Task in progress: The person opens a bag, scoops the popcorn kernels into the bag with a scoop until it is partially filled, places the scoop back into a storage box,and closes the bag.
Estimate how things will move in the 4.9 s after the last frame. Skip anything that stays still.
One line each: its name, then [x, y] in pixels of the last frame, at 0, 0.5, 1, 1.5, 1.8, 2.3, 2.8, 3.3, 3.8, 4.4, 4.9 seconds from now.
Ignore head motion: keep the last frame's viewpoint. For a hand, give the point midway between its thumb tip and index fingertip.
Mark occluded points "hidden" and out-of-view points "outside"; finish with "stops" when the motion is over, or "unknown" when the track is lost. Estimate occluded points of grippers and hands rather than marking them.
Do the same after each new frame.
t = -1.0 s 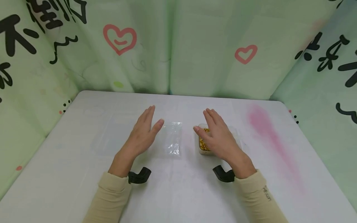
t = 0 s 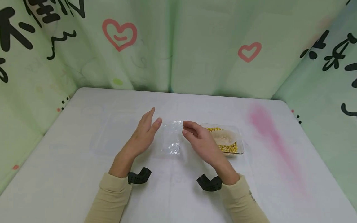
clear plastic zip bag: [169, 138] [169, 138] [169, 138] [169, 138] [168, 139] [167, 140] [166, 134] [170, 129] [171, 131] [176, 129] [179, 127]
right hand: [187, 126] [184, 131] [182, 134] [182, 134] [181, 135] [180, 133] [184, 124] [185, 123] [185, 125] [191, 122] [193, 121]

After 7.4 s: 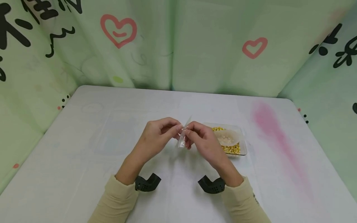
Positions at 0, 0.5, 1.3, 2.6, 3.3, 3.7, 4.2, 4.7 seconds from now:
clear plastic zip bag: [182, 137] [184, 136] [184, 135] [187, 129] stops
left hand: [187, 128] [190, 134] stops

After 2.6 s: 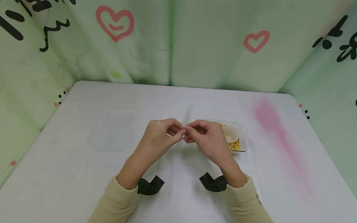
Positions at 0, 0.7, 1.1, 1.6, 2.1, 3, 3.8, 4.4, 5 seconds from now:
clear plastic zip bag: [186, 126] [186, 126] [186, 127] [187, 126] [187, 126] [187, 133] [188, 133] [187, 134] [188, 136]
left hand: [187, 131] [187, 133] [187, 133] [189, 130] [188, 132] [196, 134] [189, 131] [186, 135] [192, 137]
right hand: [188, 129] [189, 131] [189, 131] [189, 129] [191, 131] [192, 134] [192, 132] [191, 133] [191, 136]

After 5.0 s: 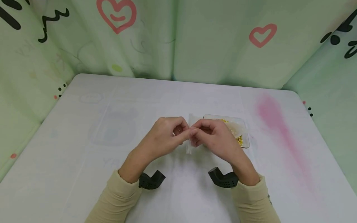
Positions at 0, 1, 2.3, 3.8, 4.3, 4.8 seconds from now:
left hand: [195, 134] [191, 129] [180, 125] [201, 132] stops
right hand: [194, 133] [197, 130] [205, 131] [201, 130] stops

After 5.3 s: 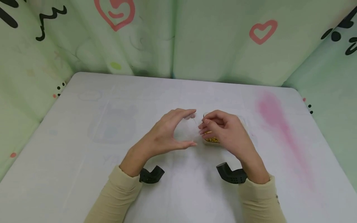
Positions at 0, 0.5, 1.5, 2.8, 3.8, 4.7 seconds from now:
translucent plastic scoop: [237, 126] [237, 126] [237, 126] [230, 128] [235, 127] [234, 128]
right hand: [208, 122] [224, 119] [263, 114] [255, 119] [263, 116] [263, 116]

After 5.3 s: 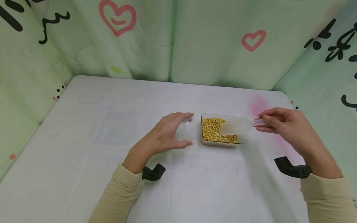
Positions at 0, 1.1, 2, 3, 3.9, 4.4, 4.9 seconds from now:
translucent plastic scoop: [239, 126] [247, 130] [247, 130] [247, 132] [242, 133] [242, 134] [237, 134]
right hand: [264, 116] [270, 118] [270, 119] [268, 121] [262, 124] [262, 126] [256, 127]

